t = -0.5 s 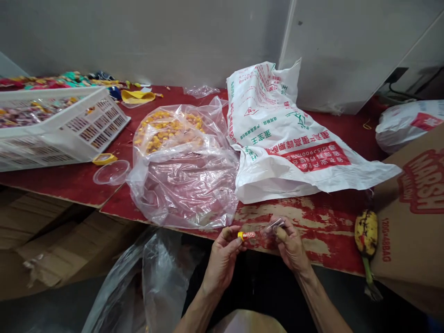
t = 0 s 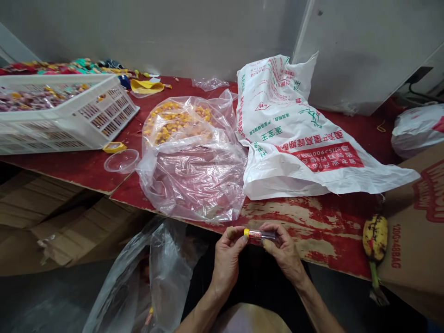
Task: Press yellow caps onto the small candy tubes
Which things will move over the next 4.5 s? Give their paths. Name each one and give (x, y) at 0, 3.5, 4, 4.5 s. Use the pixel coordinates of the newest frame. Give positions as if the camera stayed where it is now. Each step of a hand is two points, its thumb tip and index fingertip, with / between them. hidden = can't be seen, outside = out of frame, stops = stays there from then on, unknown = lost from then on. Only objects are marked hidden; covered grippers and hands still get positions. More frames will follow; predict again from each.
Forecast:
left hand: (248, 234)/(244, 230) (189, 155)/(186, 156) unknown

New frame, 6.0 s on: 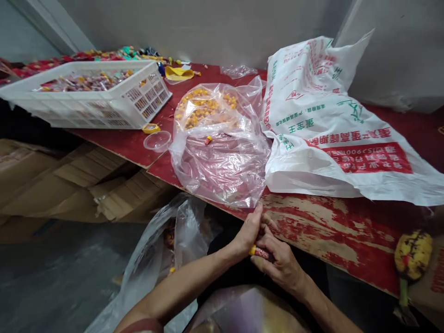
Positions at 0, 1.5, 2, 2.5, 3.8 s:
yellow cap with candy insert: hidden hidden hidden (217, 178) (253, 262)
left hand: (261, 201)/(276, 229) (199, 155)/(204, 155) (210, 145)/(208, 145) (219, 176)/(217, 173) (261, 212)/(276, 241)

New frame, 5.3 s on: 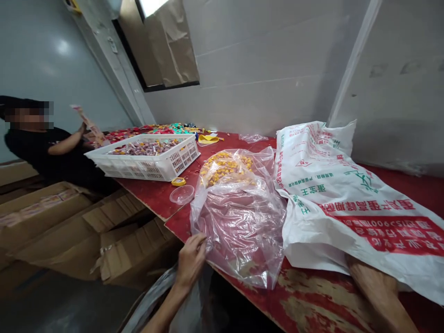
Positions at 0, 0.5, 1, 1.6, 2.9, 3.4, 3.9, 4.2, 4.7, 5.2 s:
yellow-capped candy tube: hidden hidden (234, 208) (312, 323) (325, 276) (330, 281) stops
yellow-capped candy tube: hidden hidden hidden hidden hidden hidden (240, 193) (278, 266) outside outside

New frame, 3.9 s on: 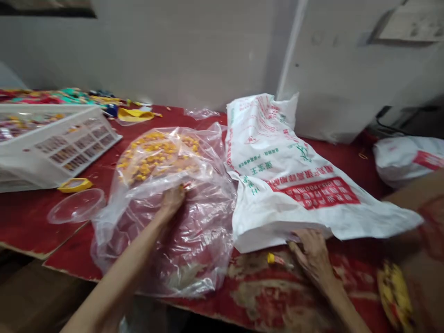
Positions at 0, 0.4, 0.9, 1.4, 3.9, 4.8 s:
yellow-capped candy tube: (183, 188) (229, 267) outside outside (259, 262) (259, 262)
yellow-capped candy tube: hidden hidden hidden hidden (212, 285) (252, 295)
left hand: (185, 190)/(186, 189) (227, 283)/(227, 271) outside (252, 301)/outside (196, 324)/(196, 300) outside/(249, 314)
right hand: (295, 241)/(293, 234) (294, 304)/(284, 287) outside outside unknown

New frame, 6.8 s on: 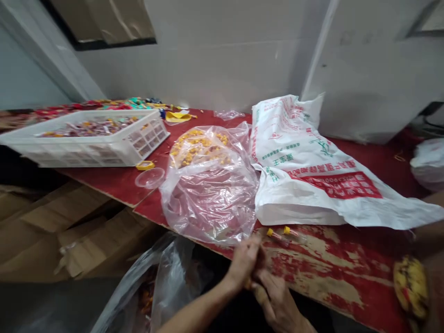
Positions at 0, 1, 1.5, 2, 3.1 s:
yellow-capped candy tube: (250, 282) (266, 233) stops
yellow-capped candy tube: hidden hidden hidden (212, 181) (293, 275)

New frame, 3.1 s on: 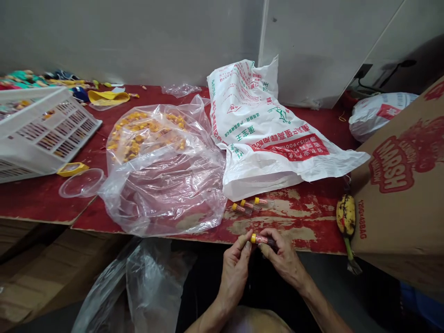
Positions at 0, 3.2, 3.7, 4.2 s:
yellow-capped candy tube: (259, 239) (241, 213) stops
left hand: (252, 242)/(254, 231) (247, 223)/(244, 217) (248, 224)/(245, 219) (243, 222)/(242, 215)

